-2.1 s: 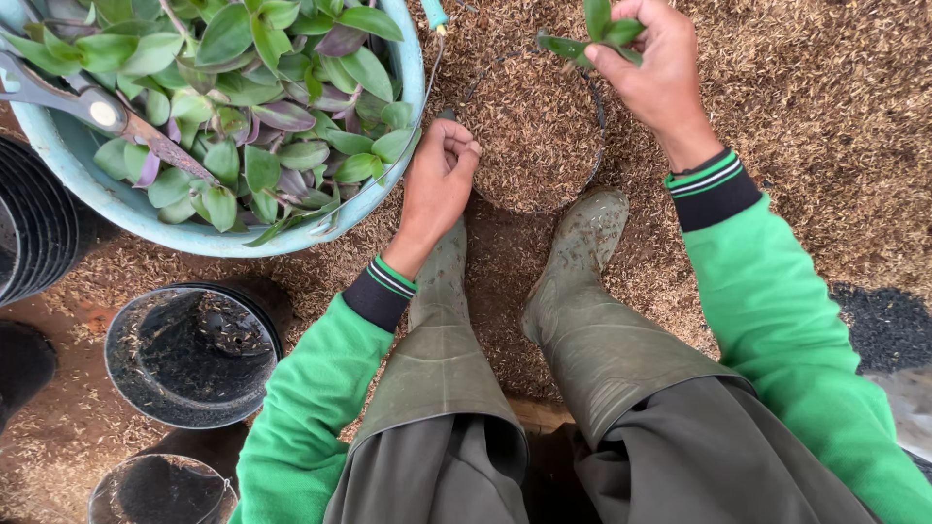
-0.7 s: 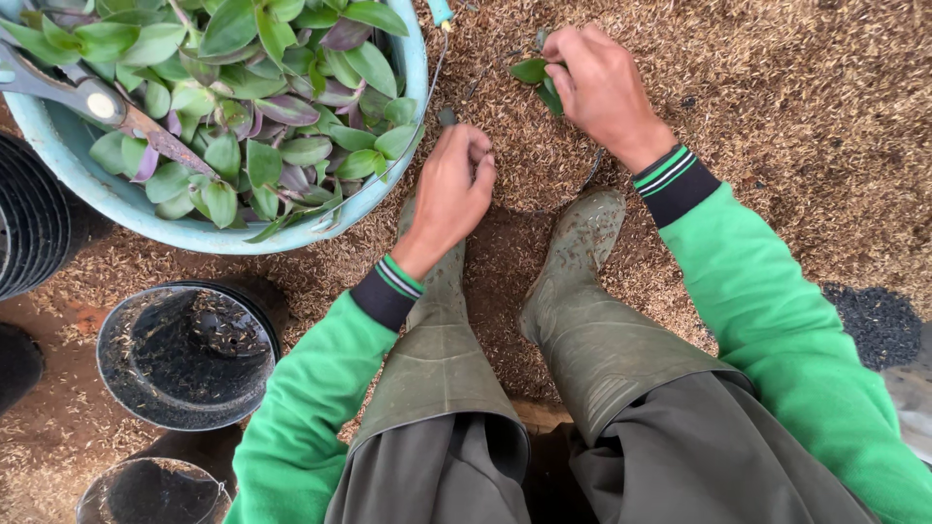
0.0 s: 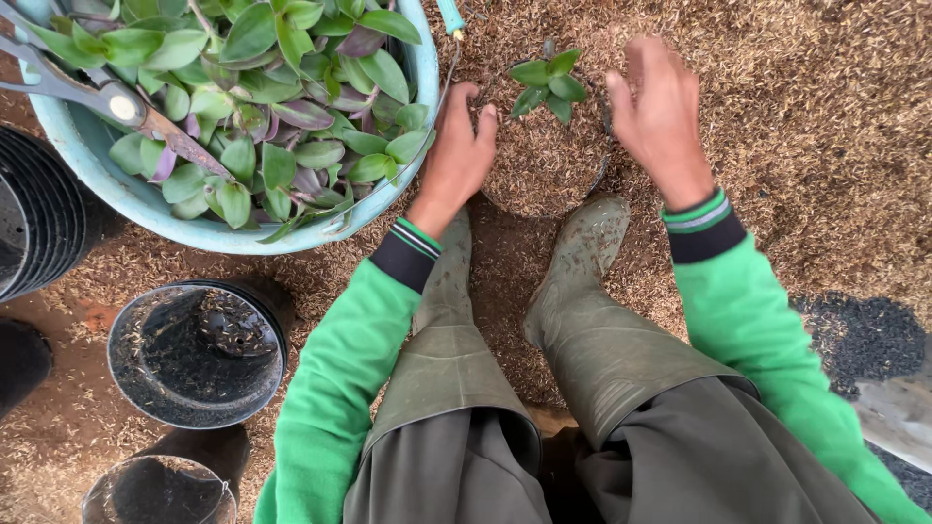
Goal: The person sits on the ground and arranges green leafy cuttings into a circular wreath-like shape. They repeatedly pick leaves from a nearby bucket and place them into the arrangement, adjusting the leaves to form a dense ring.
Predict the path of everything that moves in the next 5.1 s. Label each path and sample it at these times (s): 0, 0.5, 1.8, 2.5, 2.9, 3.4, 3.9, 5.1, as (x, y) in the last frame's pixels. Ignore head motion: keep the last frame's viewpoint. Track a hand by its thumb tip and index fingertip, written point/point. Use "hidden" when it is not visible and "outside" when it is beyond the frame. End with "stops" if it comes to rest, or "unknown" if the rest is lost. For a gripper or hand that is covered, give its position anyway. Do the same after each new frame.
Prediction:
round pot filled with rice husk soil: (542, 141) (514, 122) (512, 119) (512, 119) (512, 119) (512, 119) (508, 120) (538, 130)
green leafy cutting: hidden hidden (585, 94) (517, 43) (505, 55) (500, 52) (504, 53) (523, 80)
left hand: (492, 110)/(476, 91) (479, 180)/(454, 158) (496, 121)/(473, 79) (468, 48)/(452, 48) (476, 46)/(463, 45) (437, 81)/(439, 66) (427, 96)/(438, 86) (395, 182)/(411, 139)
right hand: (616, 68)/(628, 50) (579, 66)/(581, 41) (598, 85)/(586, 72) (543, 29)/(535, 16) (517, 41)/(516, 36) (516, 31)/(523, 27) (518, 35)/(526, 24) (632, 80)/(630, 67)

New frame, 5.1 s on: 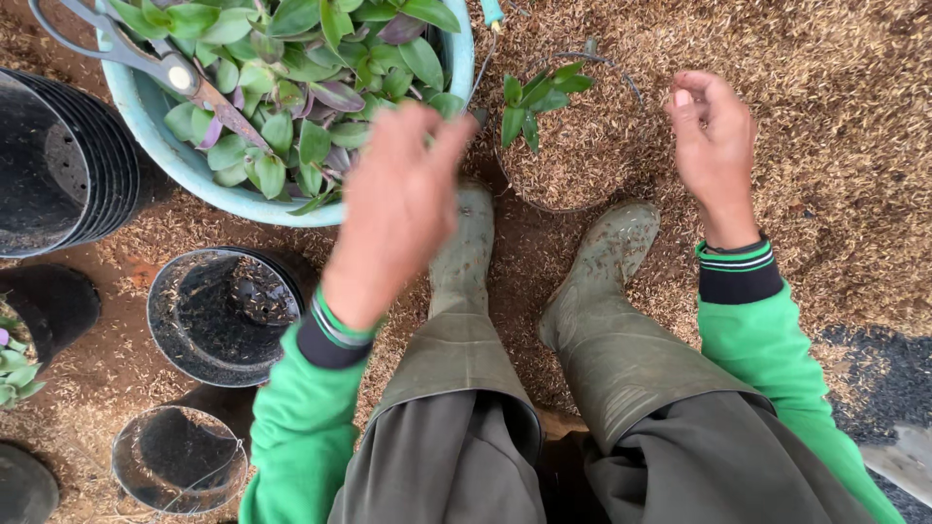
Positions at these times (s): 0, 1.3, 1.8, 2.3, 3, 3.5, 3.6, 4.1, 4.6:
round pot filled with rice husk soil: (568, 134) (568, 134) (568, 134) (568, 134) (568, 134) (560, 138) (559, 150) (583, 157) (579, 165)
green leafy cutting: hidden (606, 176) (609, 166) (629, 66) (584, 93) (551, 120) stops
left hand: (433, 180)/(452, 140) (584, 209)/(581, 199) (584, 193)/(588, 189) (568, 78)/(563, 65) (552, 63)/(546, 52) (479, 105)/(496, 103) (482, 109)/(494, 105) (511, 174)/(512, 171) (502, 166)/(493, 143)
right hand: (679, 94)/(679, 80) (605, 195)/(596, 154) (608, 179)/(637, 105) (624, 73)/(651, 53) (608, 92)/(607, 42) (576, 17)/(569, 12) (497, 41)/(492, 12) (477, 23)/(490, 23) (476, 37)/(471, 36)

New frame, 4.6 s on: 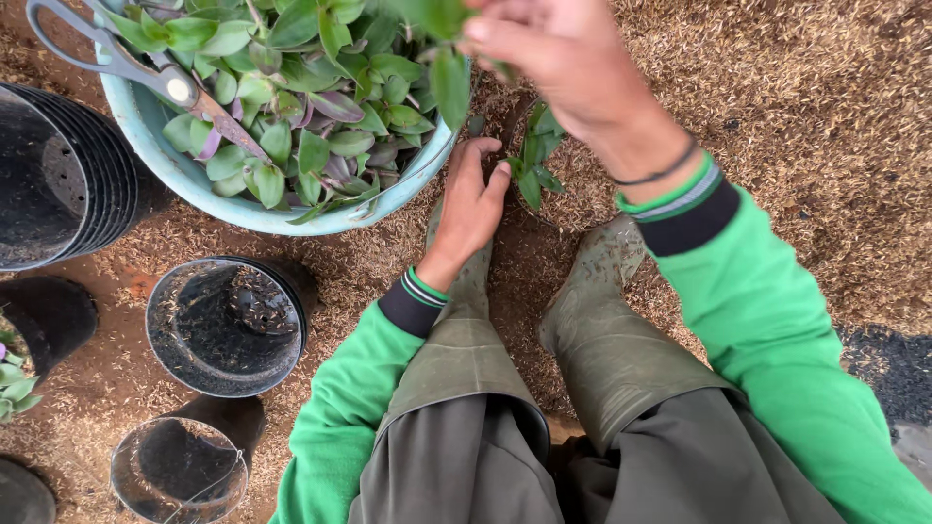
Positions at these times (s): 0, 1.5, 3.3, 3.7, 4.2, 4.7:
green leafy cutting: (441, 41) (644, 98) hidden (640, 98) stops
green leafy cutting: hidden hidden (455, 47) (616, 168) (626, 155) (698, 146)
left hand: (503, 164)/(494, 142) (590, 94)/(573, 81) (532, 97)/(528, 83) (587, 139)/(604, 140) (610, 159)/(616, 153) (525, 115)/(523, 107)
right hand: (478, 36)/(474, 36) (651, 104)/(664, 86) (484, 8)/(494, 15) (630, 141)/(624, 135) (621, 164)/(637, 130) (691, 140)/(720, 112)

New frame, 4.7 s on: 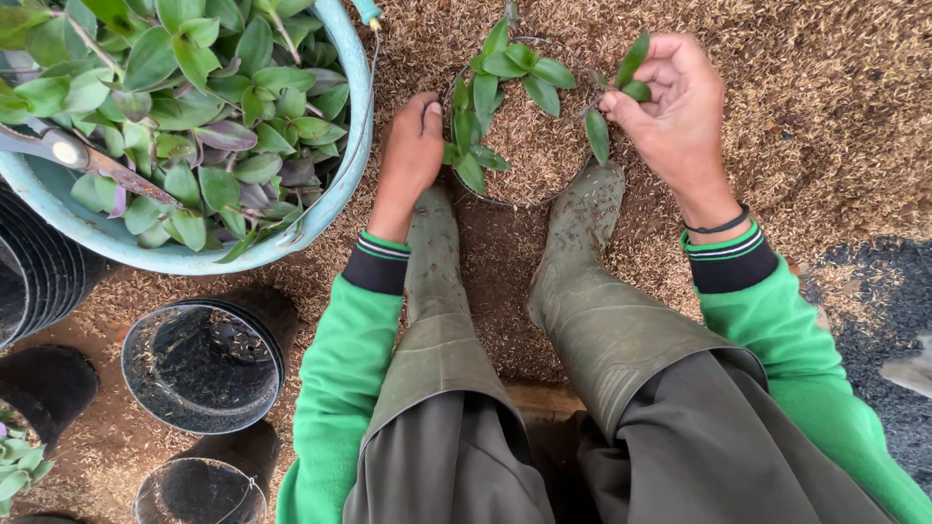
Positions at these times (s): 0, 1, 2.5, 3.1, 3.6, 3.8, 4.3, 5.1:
round pot filled with rice husk soil: (524, 124) (539, 148) (539, 148) (539, 148) (539, 148) (539, 148) (534, 146) (540, 151)
green leafy cutting: (616, 99) (571, 77) (537, 92) stops
green leafy cutting: hidden hidden hidden (549, 74) (589, 123) (613, 122) (662, 104) (613, 96)
left hand: (436, 100)/(436, 90) (518, 80)/(511, 75) (473, 60)/(468, 44) (519, 106)/(528, 93) (569, 138)/(571, 133) (579, 141)/(581, 136) (457, 83)/(461, 66) (501, 98)/(491, 80)
right hand: (608, 94)/(630, 57) (576, 74)/(588, 48) (297, 41)/(316, 42) (553, 119)/(548, 132) (580, 158)/(585, 77) (595, 134)/(604, 107) (642, 97)/(661, 88) (607, 84)/(627, 69)

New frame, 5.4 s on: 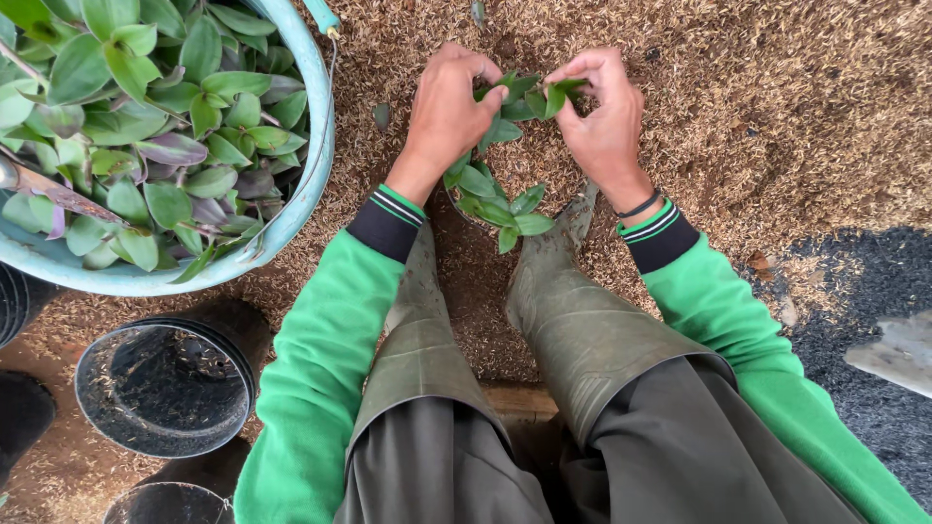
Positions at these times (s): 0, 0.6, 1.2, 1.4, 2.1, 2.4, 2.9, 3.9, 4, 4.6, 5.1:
round pot filled with rice husk soil: (520, 163) (520, 163) (520, 163) (520, 163) (520, 163) (520, 163) (520, 163) (520, 163) (522, 163) (536, 143) (533, 151)
green leafy cutting: (555, 96) (536, 97) (512, 99) (523, 96) (495, 105) stops
green leafy cutting: hidden hidden hidden hidden hidden hidden (449, 139) (621, 115) (625, 114) (587, 98) (548, 97)
left hand: (502, 92)/(494, 82) (498, 88)/(492, 81) (496, 87)/(490, 81) (482, 73)/(479, 73) (442, 67)/(452, 77) (440, 69)/(450, 75) (405, 103)/(451, 111) (435, 80)/(444, 72) (435, 92)/(447, 91) (452, 176)/(459, 168) (497, 97)/(486, 93)
right hand: (553, 86)/(571, 71) (550, 94)/(552, 71) (533, 99)/(527, 67) (535, 97)/(544, 55) (244, 101)/(242, 87) (227, 108)/(234, 90) (496, 114)/(489, 115) (604, 113)/(633, 70) (611, 112)/(640, 72) (575, 90)/(596, 53) (549, 89)/(543, 48)

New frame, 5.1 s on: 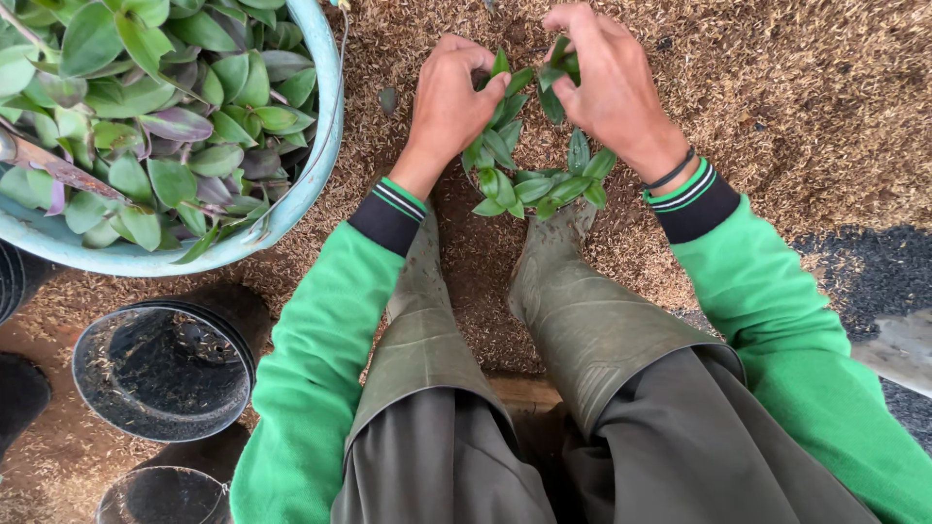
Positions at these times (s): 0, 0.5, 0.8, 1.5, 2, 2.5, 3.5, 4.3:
green leafy cutting: (558, 76) (535, 76) (528, 85) (533, 72) stops
green leafy cutting: hidden hidden hidden hidden hidden (402, 94) (621, 116) (612, 78)
left hand: (503, 77)/(492, 73) (499, 74)/(486, 66) (499, 73)/(488, 64) (223, 102)/(235, 81) (226, 89)/(232, 79) (368, 55)/(353, 48) (574, 140)/(578, 141) (555, 60)/(545, 49)
right hand: (558, 68)/(555, 24) (542, 85)/(535, 25) (530, 69)/(526, 27) (589, 64)/(580, 47) (577, 74)/(571, 55) (529, 126)/(523, 74) (610, 130)/(623, 101) (606, 69)/(614, 58)

